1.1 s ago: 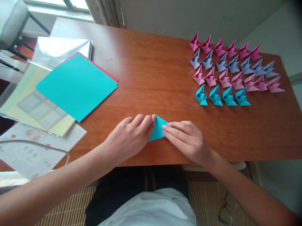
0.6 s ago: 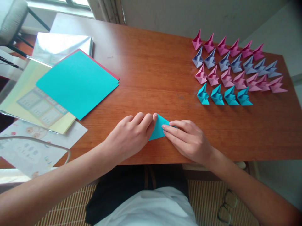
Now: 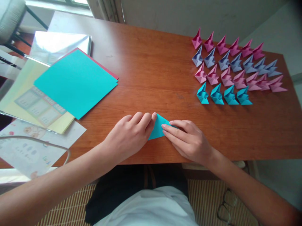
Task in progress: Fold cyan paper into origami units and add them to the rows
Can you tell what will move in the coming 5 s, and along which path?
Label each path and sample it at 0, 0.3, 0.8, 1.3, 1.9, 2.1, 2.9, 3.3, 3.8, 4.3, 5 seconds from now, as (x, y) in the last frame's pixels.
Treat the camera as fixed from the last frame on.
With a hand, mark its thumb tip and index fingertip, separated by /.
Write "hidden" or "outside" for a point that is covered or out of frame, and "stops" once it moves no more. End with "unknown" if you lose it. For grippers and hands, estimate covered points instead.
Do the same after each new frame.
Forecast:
left hand: (147, 127)/(155, 116) (147, 127)/(155, 115) (147, 127)/(155, 115) (147, 127)/(155, 115) (147, 126)/(154, 115) (148, 128)/(153, 118) (152, 136)/(158, 125) (153, 133)/(158, 124) stops

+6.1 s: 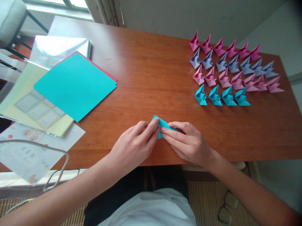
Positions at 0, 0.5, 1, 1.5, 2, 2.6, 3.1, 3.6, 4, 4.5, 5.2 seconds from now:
left hand: (152, 137)/(157, 127) (153, 137)/(158, 127) (150, 137)/(158, 127) (149, 138)/(158, 127) (149, 138)/(159, 126) (149, 137)/(159, 127) (148, 136)/(158, 127) (149, 136)/(158, 126) (148, 135)/(156, 125) (148, 135)/(156, 125) (146, 134)/(156, 124)
right hand: (169, 140)/(160, 138) (169, 139)/(161, 137) (160, 114)/(163, 117) (159, 115)/(165, 115) (170, 122)/(174, 121) (177, 126)/(183, 127) (188, 131)/(193, 133) (174, 126)/(179, 129) (173, 129)/(179, 131) stops

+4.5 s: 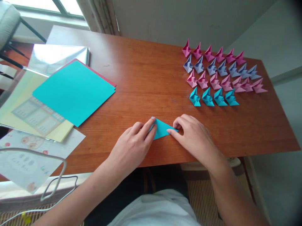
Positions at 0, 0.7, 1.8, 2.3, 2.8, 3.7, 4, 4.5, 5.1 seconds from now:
folded cyan origami paper: (159, 129) (159, 129) (158, 124) (160, 123) (162, 126) (162, 126) (161, 130) (160, 133) (156, 133)
left hand: (147, 137)/(155, 126) (145, 136)/(154, 125) (159, 134)/(160, 109) (167, 140)/(161, 112) (168, 145)/(162, 115) (165, 137)/(160, 115) (160, 134)/(160, 115) (150, 130)/(157, 114) (152, 126)/(155, 116)
right hand: (171, 129)/(176, 131) (170, 129)/(176, 131) (174, 117)/(170, 119) (160, 133)/(161, 112) (159, 136)/(159, 115) (165, 129)/(157, 119) (168, 127)/(157, 120) (168, 127)/(160, 120) (165, 130)/(158, 122)

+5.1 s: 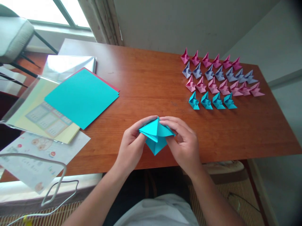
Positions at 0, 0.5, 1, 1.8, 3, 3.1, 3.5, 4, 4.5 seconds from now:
folded cyan origami paper: (157, 134) (161, 135) (159, 141) (149, 131) (160, 136) (160, 138) (162, 138) (164, 134) (165, 135)
left hand: (153, 128)/(156, 118) (152, 141)/(158, 118) (161, 135)/(160, 123) (151, 121)/(149, 119) (157, 133)/(154, 130) (157, 134)/(154, 130) (157, 134)/(156, 128) (168, 143)/(168, 135) (167, 143)/(168, 137)
right hand: (166, 132)/(158, 124) (169, 131)/(163, 124) (167, 136)/(155, 130) (151, 145)/(157, 119) (168, 132)/(167, 127) (168, 134)/(166, 127) (166, 132)/(165, 128) (170, 127)/(169, 125) (174, 125)/(171, 124)

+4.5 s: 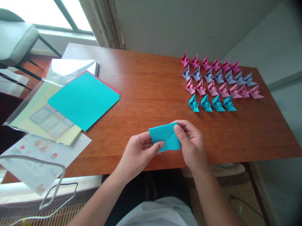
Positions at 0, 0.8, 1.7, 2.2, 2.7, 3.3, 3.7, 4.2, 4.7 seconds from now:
folded cyan origami paper: (166, 137) (161, 131) (162, 131) (162, 132) (160, 128) (159, 127) (158, 126) (164, 128) (166, 138)
left hand: (167, 145)/(168, 139) (162, 138)/(162, 135) (166, 141)/(164, 135) (166, 141)/(163, 137) (164, 138)/(162, 133) (163, 137)/(161, 133) (160, 134)/(159, 129) (165, 138)/(164, 133) (160, 134)/(163, 131)
right hand: (174, 127)/(171, 126) (179, 127)/(170, 123) (177, 125)/(173, 125) (174, 124)/(172, 127) (173, 126)/(169, 130) (172, 126)/(168, 127) (172, 129)/(169, 132) (175, 120)/(171, 115) (166, 121)/(163, 124)

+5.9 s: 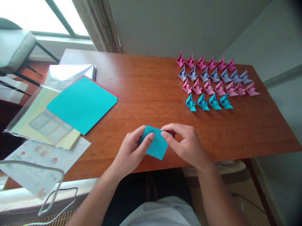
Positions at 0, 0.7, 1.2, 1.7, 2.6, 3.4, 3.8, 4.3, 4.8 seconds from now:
folded cyan origami paper: (155, 142) (156, 144) (160, 150) (160, 148) (156, 143) (155, 139) (157, 138) (157, 138) (158, 146)
left hand: (157, 135)/(150, 145) (157, 135)/(154, 144) (161, 140)/(154, 151) (156, 135)/(149, 150) (153, 132)/(146, 146) (152, 130)/(147, 142) (150, 133)/(150, 141) (154, 136)/(152, 137) (161, 142)/(155, 145)
right hand: (162, 133)/(160, 135) (160, 135)/(159, 135) (155, 130)/(156, 135) (157, 130)/(159, 136) (159, 130)/(161, 137) (161, 130)/(163, 137) (165, 129)/(167, 138) (163, 129)/(164, 136) (156, 131)/(156, 134)

